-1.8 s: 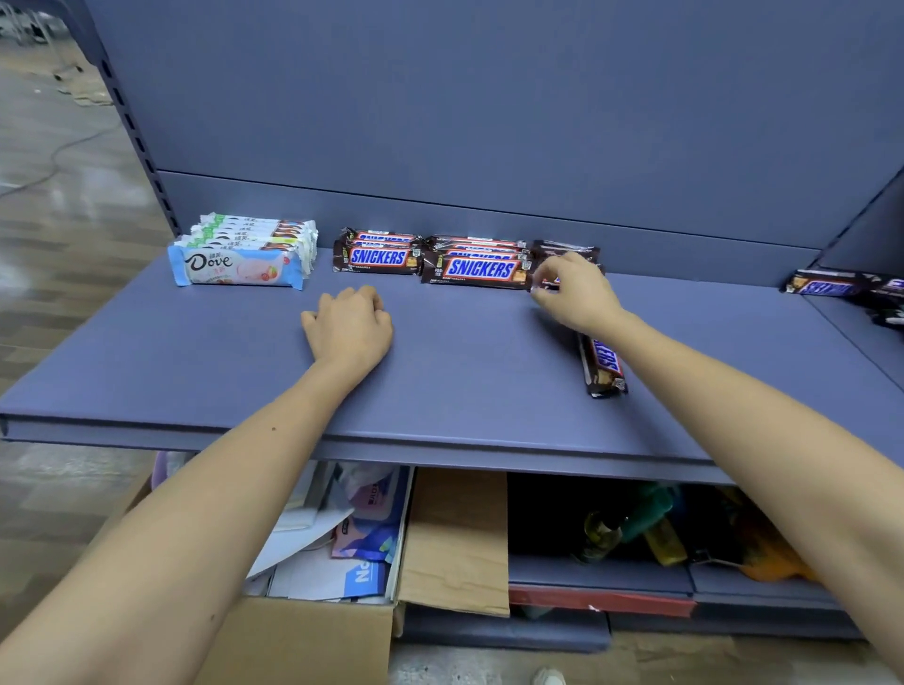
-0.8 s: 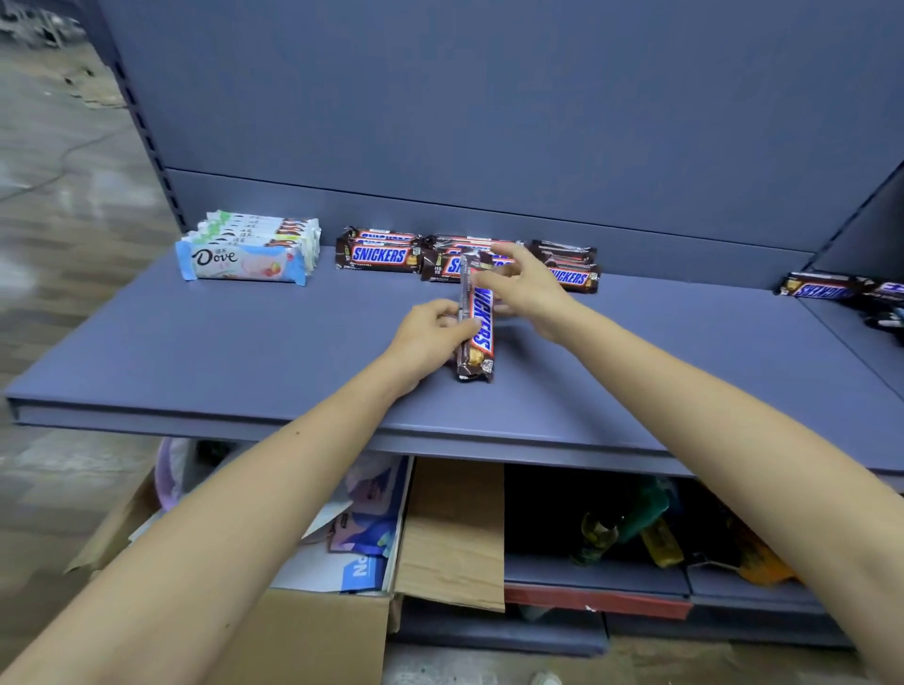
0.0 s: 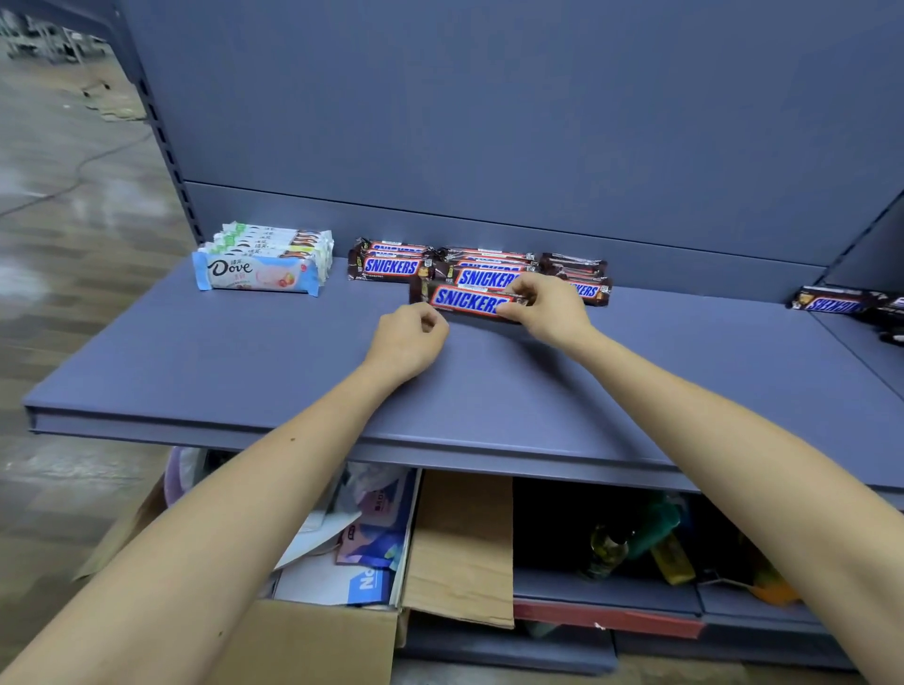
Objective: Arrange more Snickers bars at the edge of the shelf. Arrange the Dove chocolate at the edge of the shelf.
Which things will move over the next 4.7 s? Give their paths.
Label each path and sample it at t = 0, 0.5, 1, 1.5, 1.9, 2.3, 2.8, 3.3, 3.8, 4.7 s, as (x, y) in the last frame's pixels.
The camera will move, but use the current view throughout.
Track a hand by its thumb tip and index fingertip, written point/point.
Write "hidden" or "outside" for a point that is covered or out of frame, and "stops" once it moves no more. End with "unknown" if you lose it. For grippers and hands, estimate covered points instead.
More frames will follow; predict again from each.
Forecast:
Snickers bar: (470, 301) (489, 287) (486, 286) (495, 288) stops
light blue Dove bar: outside outside outside outside outside outside outside (793, 276) (503, 288) (383, 300)
light blue Dove bar: hidden hidden hidden hidden hidden outside outside (864, 282) (610, 307) (530, 335)
left hand: (438, 321)/(446, 330) (446, 336)/(446, 336) (443, 335)/(447, 331) (662, 302)/(661, 295) (896, 351)/(893, 342) outside outside (756, 241)/(757, 262) (485, 231)/(492, 259) (354, 298)/(365, 303)
right hand: (498, 304)/(506, 296) (521, 292)/(528, 284) (519, 281)/(523, 267) (707, 308)/(698, 310) outside outside outside (805, 270)/(802, 280) (546, 324)/(551, 328) (412, 295)/(411, 284)

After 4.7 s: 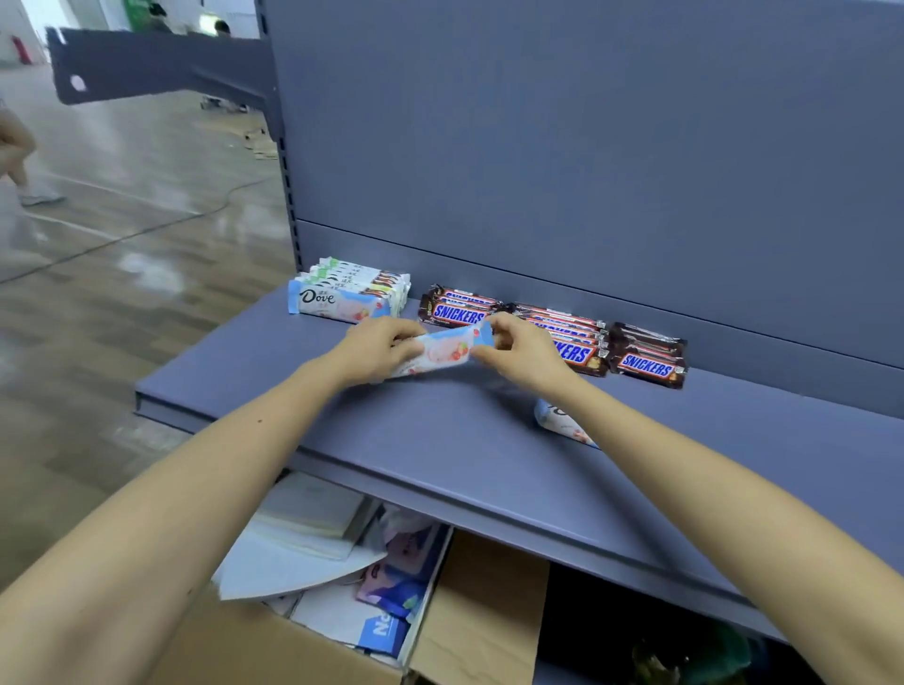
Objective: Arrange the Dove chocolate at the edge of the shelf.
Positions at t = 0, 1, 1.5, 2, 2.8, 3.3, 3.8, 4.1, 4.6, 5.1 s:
light blue Dove bar: (441, 349) (320, 302) (317, 309) (317, 309) (317, 309) (317, 309) hidden hidden hidden hidden
light blue Dove bar: (562, 422) (562, 422) (562, 422) (586, 438) (446, 368) (337, 321) (325, 309) stops
left hand: (417, 342)/(425, 348) (317, 344)/(316, 338) (326, 348)/(330, 343) (562, 423)/(552, 367) (441, 365)/(430, 343) (319, 358)/(317, 346) (311, 357)/(315, 357) (310, 357)/(315, 359) (378, 336)/(387, 323) (809, 421)/(818, 407)
right hand: (471, 347)/(472, 336) (364, 313)/(372, 304) (405, 354)/(404, 339) (581, 392)/(575, 370) (482, 377)/(483, 369) (368, 335)/(384, 335) (342, 315)/(366, 306) (349, 320)/(365, 304) (492, 321)/(494, 311) outside/(895, 404)

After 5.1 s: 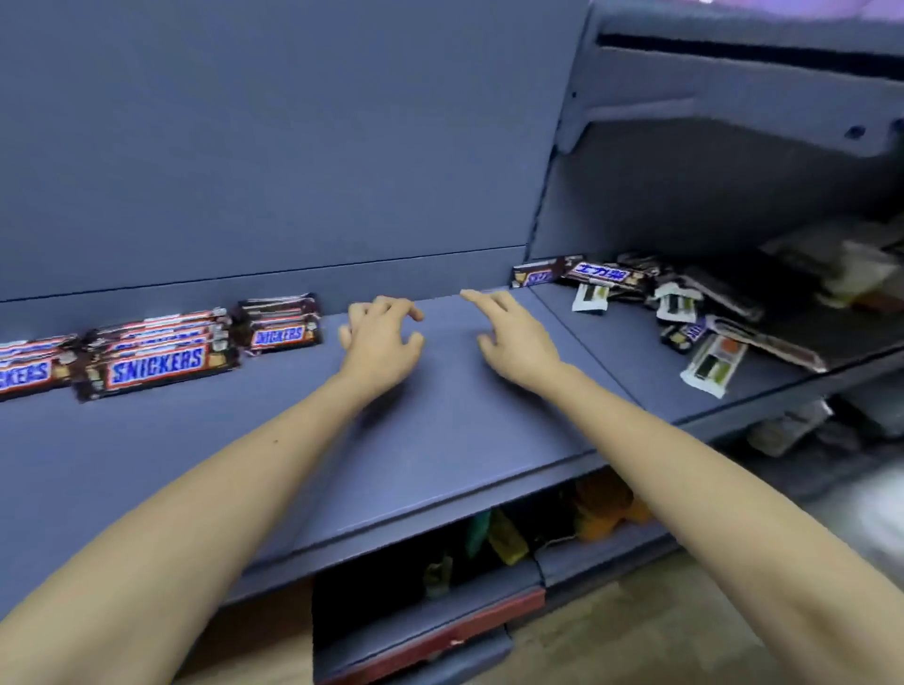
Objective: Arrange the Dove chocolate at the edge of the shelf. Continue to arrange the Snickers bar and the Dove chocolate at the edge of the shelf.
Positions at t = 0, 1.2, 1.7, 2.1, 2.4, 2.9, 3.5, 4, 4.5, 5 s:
yellow and white Dove bar: (592, 297) (618, 288) (522, 282) (260, 308) (238, 325) (243, 297) outside outside outside outside
Snickers bar: hidden hidden (537, 261) (396, 318) (338, 388) (315, 392) stops
left hand: (411, 329)/(419, 313) (596, 295)/(592, 280) (470, 270)/(477, 293) (202, 324)/(217, 326) (180, 344)/(184, 342) (248, 343)/(238, 335) outside outside outside outside
right hand: (486, 332)/(465, 286) (638, 297)/(644, 255) (549, 274)/(542, 272) (413, 286)/(409, 301) (362, 347)/(377, 361) (238, 315)/(248, 318) outside outside outside (71, 411)/(63, 407)

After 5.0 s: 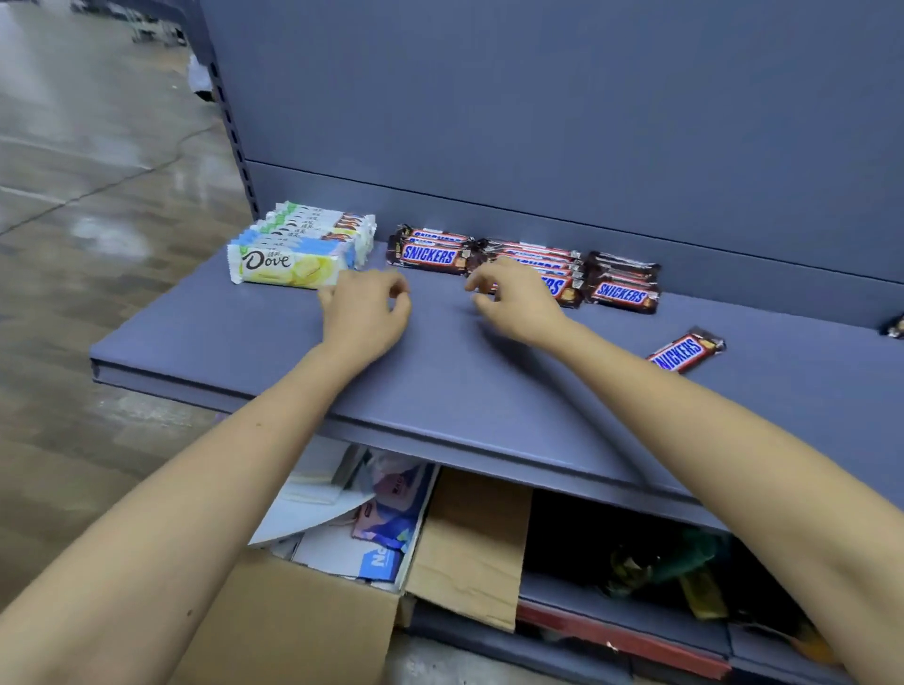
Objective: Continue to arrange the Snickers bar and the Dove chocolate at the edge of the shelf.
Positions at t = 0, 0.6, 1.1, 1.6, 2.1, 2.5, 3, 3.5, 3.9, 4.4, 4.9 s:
Snickers bar: (679, 354) (692, 358) (669, 362) (625, 344) (542, 329) (532, 295) (532, 295) (517, 289) stops
left hand: (397, 291)/(404, 290) (684, 381)/(648, 359) (638, 377)/(639, 338) (611, 362)/(595, 326) (526, 339)/(512, 306) (501, 334)/(481, 313) (518, 299)/(504, 295) (824, 341)/(825, 323) outside outside outside
right hand: (478, 294)/(469, 289) (738, 359)/(715, 347) (667, 369)/(667, 317) (636, 348)/(631, 317) (557, 328)/(553, 317) (551, 294)/(557, 283) (562, 295)/(572, 256) (869, 369)/(868, 350) outside outside outside

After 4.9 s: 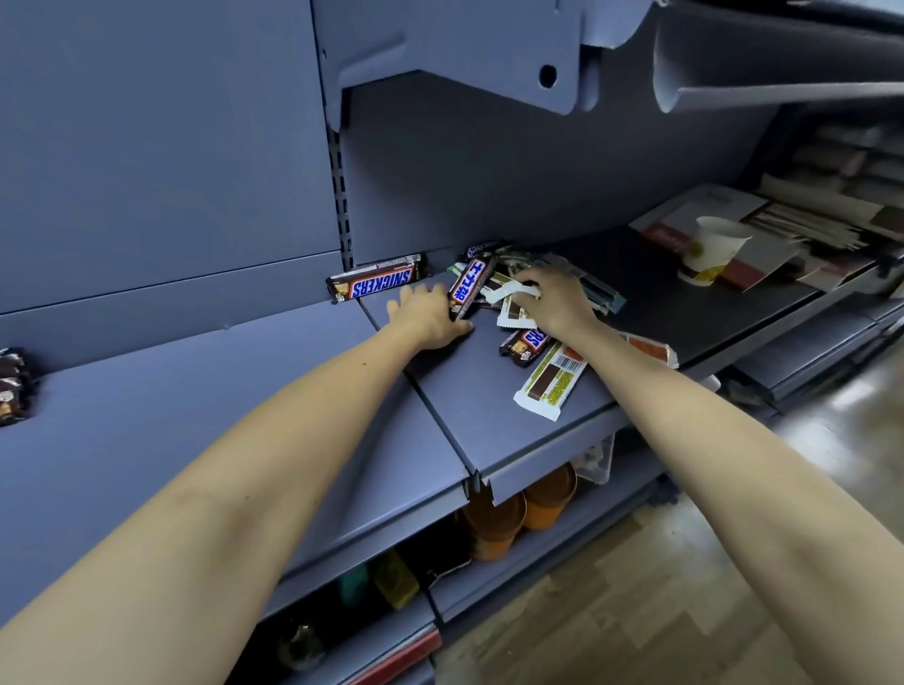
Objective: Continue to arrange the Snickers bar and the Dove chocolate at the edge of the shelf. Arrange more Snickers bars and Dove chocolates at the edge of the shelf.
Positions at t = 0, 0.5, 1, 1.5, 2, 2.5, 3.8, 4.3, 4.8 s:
Snickers bar: (470, 282) (433, 287) (278, 291) outside outside outside outside outside outside
white and brown Dove bar: (520, 308) (513, 305) (330, 305) outside outside stops
left hand: (472, 318)/(441, 288) (409, 292)/(401, 316) (229, 288)/(252, 312) outside outside outside outside outside outside
right hand: (512, 293)/(516, 275) (520, 277)/(524, 275) (354, 223)/(351, 235) (27, 418)/(18, 444) outside outside outside outside outside

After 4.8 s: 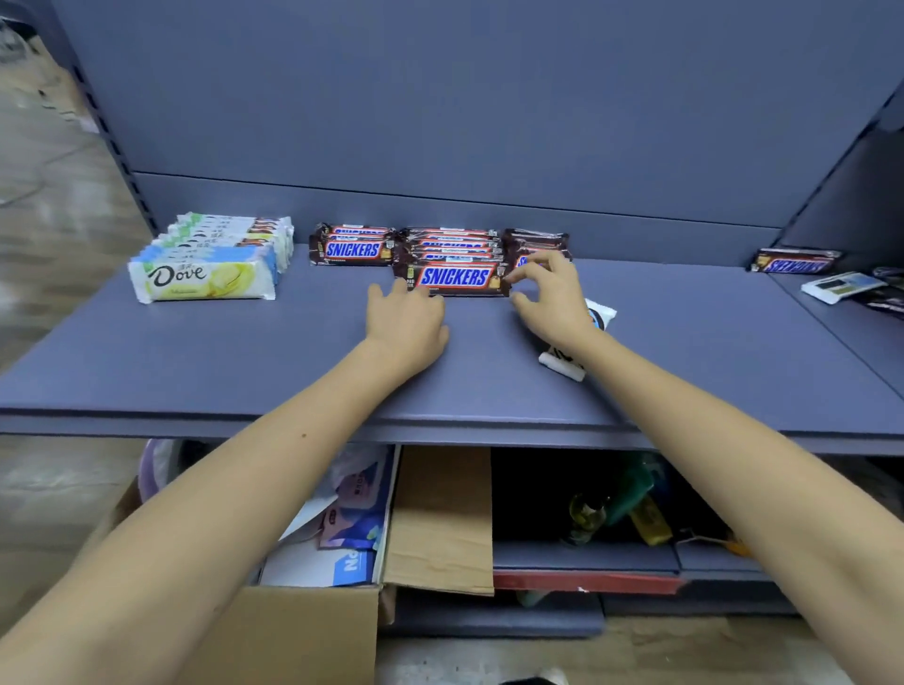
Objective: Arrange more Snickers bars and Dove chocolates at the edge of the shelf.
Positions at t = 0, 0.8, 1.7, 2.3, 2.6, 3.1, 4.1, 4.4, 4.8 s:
white and brown Dove bar: (579, 343) (589, 333) (427, 354) (254, 323) (215, 301) (192, 283) stops
left hand: (440, 316)/(427, 305) (573, 359)/(571, 306) (389, 355)/(419, 321) (205, 328)/(202, 293) (198, 330)/(155, 299) (198, 330)/(160, 309) (197, 331)/(176, 319) (195, 329)/(178, 321) (199, 332)/(182, 323)
right hand: (520, 294)/(512, 282) (618, 323)/(613, 308) (444, 343)/(436, 326) (284, 314)/(286, 302) (246, 297)/(258, 288) (230, 284)/(244, 275) (266, 287)/(273, 289) (260, 285)/(271, 292) (256, 280)/(268, 295)

